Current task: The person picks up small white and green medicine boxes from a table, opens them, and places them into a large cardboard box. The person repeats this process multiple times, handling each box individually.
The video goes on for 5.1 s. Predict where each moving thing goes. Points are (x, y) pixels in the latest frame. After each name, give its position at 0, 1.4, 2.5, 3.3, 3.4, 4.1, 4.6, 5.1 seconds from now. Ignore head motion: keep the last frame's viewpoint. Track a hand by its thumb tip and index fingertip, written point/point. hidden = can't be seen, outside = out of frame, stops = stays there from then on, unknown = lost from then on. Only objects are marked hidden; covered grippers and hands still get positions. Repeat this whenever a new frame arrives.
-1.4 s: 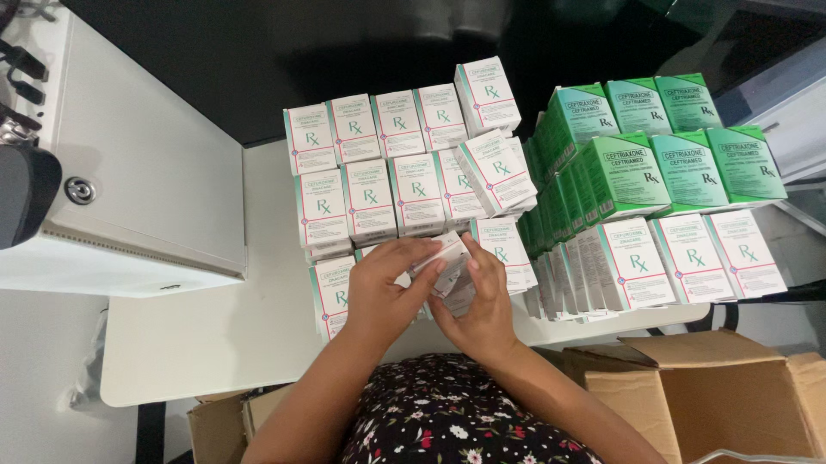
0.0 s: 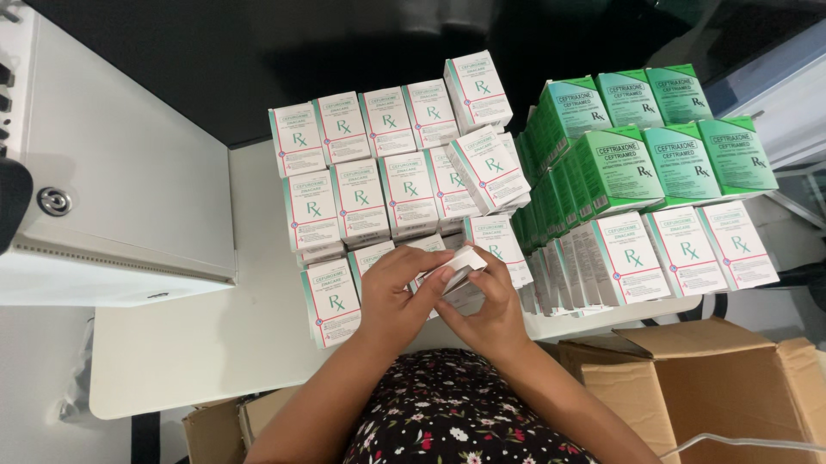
small white Rx medicine box: (448, 272) (463, 264) (743, 374) (660, 388) (657, 385) hidden hidden hidden
small white Rx medicine box: (497, 247) (497, 247) (497, 247) (497, 247) (497, 247) (497, 247) (497, 247) (474, 261)
left hand: (450, 273)/(450, 256) (464, 295)/(462, 252) (634, 399)/(667, 360) (641, 433)/(648, 427) (629, 432)/(634, 427) (662, 414)/(677, 401) (518, 325)/(518, 303) (428, 321)/(418, 298)
right hand: (435, 297)/(474, 272) (449, 290)/(480, 252) (724, 388)/(809, 386) (652, 380)/(668, 389) (646, 369)/(656, 378) (659, 375)/(652, 375) (746, 348)/(775, 356) (464, 290)/(504, 236)

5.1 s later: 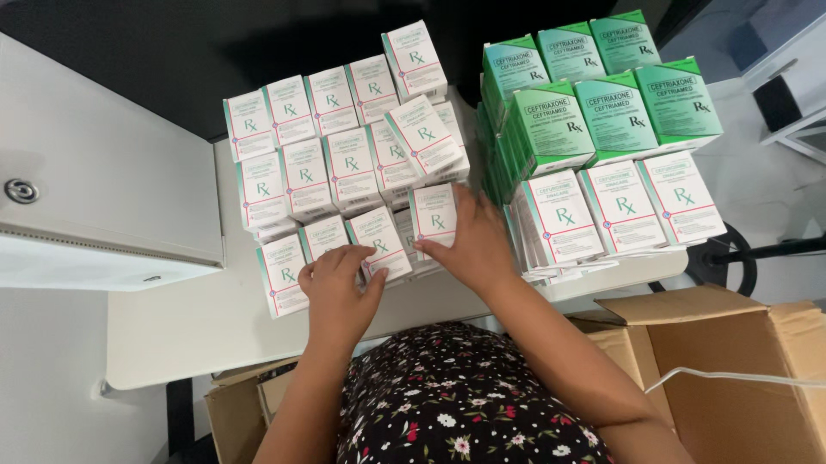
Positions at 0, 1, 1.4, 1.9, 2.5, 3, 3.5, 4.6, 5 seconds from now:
small white Rx medicine box: (435, 215) (432, 252) (424, 266) (431, 284) (395, 253) (397, 240) (413, 228) (420, 241) (419, 257)
left hand: (384, 274)/(372, 252) (437, 295)/(403, 209) (402, 284)/(412, 226) (416, 299)/(412, 242) (406, 247)/(370, 230) (401, 246)/(376, 229) (402, 241)/(404, 239) (408, 265)/(402, 203) (403, 304)/(416, 222)
right hand: (420, 242)/(456, 185) (459, 268)/(470, 240) (447, 282)/(446, 262) (468, 273)/(462, 263) (404, 288)/(429, 255) (424, 278)/(422, 253) (445, 263)/(432, 244) (452, 252)/(437, 249) (442, 262)/(454, 232)

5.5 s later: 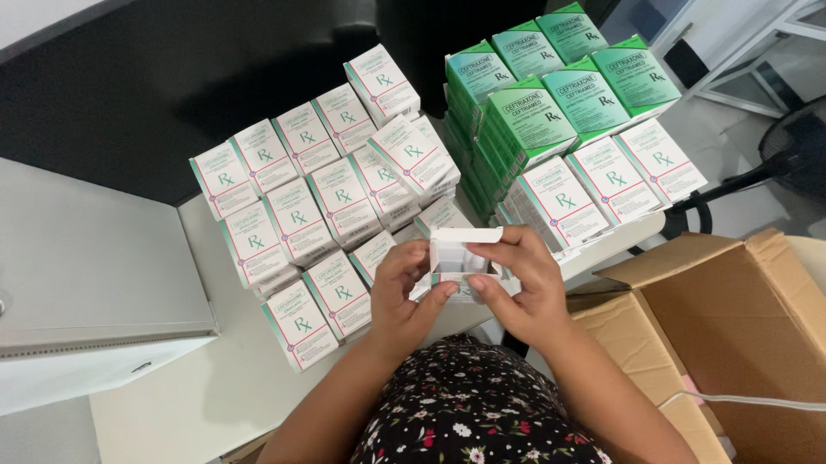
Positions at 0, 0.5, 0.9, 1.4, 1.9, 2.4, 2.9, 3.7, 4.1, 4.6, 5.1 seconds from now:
small white Rx medicine box: (462, 264) (471, 259) (452, 251) (432, 243) (442, 246) (443, 247) (409, 239) (420, 256) (488, 246) (540, 244) (653, 286)
left hand: (450, 288)/(420, 253) (459, 292)/(437, 260) (445, 314)/(376, 215) (381, 251)/(436, 215) (390, 230)/(456, 223) (411, 231)/(463, 227) (400, 258)/(361, 208) (411, 293)/(402, 233) (453, 264)/(439, 226) (521, 271)/(521, 230) (643, 290)/(636, 223)
right hand: (472, 280)/(479, 246) (485, 281)/(483, 246) (498, 276)/(499, 268) (471, 292)/(469, 280) (477, 277)/(474, 269) (477, 265)/(473, 251) (501, 257)/(489, 242) (454, 277)/(484, 230) (516, 234)/(508, 222) (587, 238)/(558, 212) (690, 263)/(694, 249)

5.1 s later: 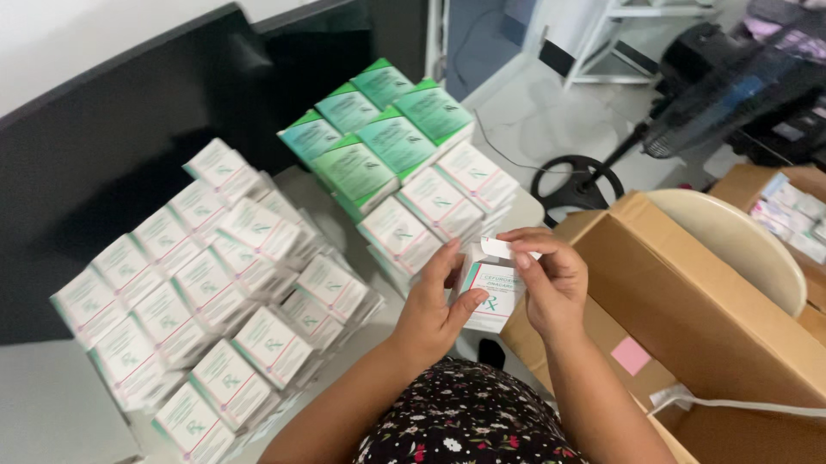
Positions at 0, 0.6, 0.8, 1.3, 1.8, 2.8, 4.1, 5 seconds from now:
small white Rx medicine box: (490, 289) (593, 286) (614, 284) (642, 283) (625, 300) (600, 317) (562, 282) (549, 279)
left hand: (483, 296)/(456, 238) (610, 279)/(613, 245) (634, 276)/(644, 238) (666, 277)/(680, 239) (650, 289)/(656, 270) (621, 312)/(634, 293) (558, 333)/(563, 327) (516, 314)/(523, 295)
right hand: (518, 257)/(515, 245) (625, 273)/(624, 257) (647, 272)/(650, 256) (681, 277)/(684, 265) (657, 288)/(659, 280) (631, 311)/(634, 299) (564, 273)/(578, 278) (594, 234)/(625, 225)

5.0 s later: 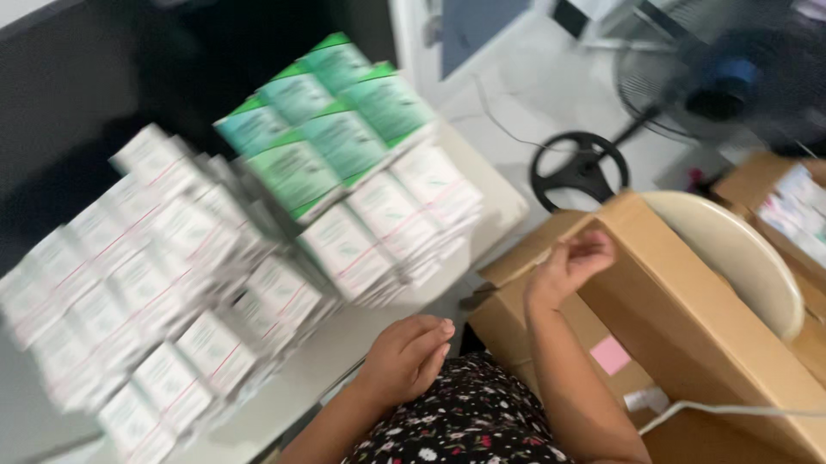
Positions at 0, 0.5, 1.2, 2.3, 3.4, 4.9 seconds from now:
small white Rx medicine box: (196, 232) (196, 232) (225, 299) (262, 337) (248, 331) (293, 332)
left hand: (445, 347)/(449, 330) (186, 398)/(174, 398) (202, 351)/(172, 303) (213, 382)/(187, 345) (211, 373)/(178, 338) (252, 379)/(247, 338)
right hand: (559, 243)/(593, 236) (242, 312)/(235, 290) (184, 375)/(185, 326) (250, 375)/(238, 335) (232, 378)/(230, 372) (267, 348)/(285, 347)

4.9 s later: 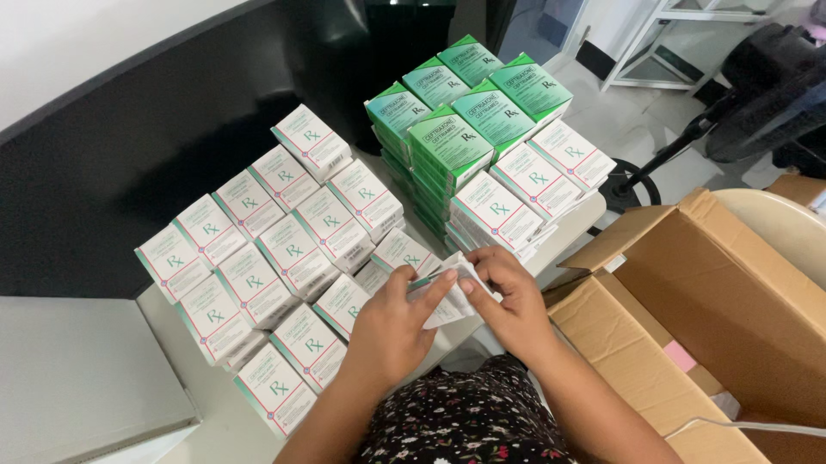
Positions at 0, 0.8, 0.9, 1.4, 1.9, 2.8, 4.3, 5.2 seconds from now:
small white Rx medicine box: (447, 291) (457, 292) (460, 295) (464, 291) (524, 294) (705, 277) (625, 304) (646, 264)
left hand: (428, 323)/(452, 272) (445, 331)/(428, 273) (449, 333)/(428, 278) (473, 330)/(434, 263) (519, 333)/(499, 262) (681, 299)/(734, 245) (569, 344)/(565, 330) (597, 326)/(607, 310)
right hand: (465, 284)/(473, 288) (485, 273)/(493, 246) (491, 272)/(501, 249) (480, 294)/(490, 254) (562, 297)/(580, 289) (742, 278)/(746, 274) (620, 292)/(636, 304) (669, 255)/(702, 255)

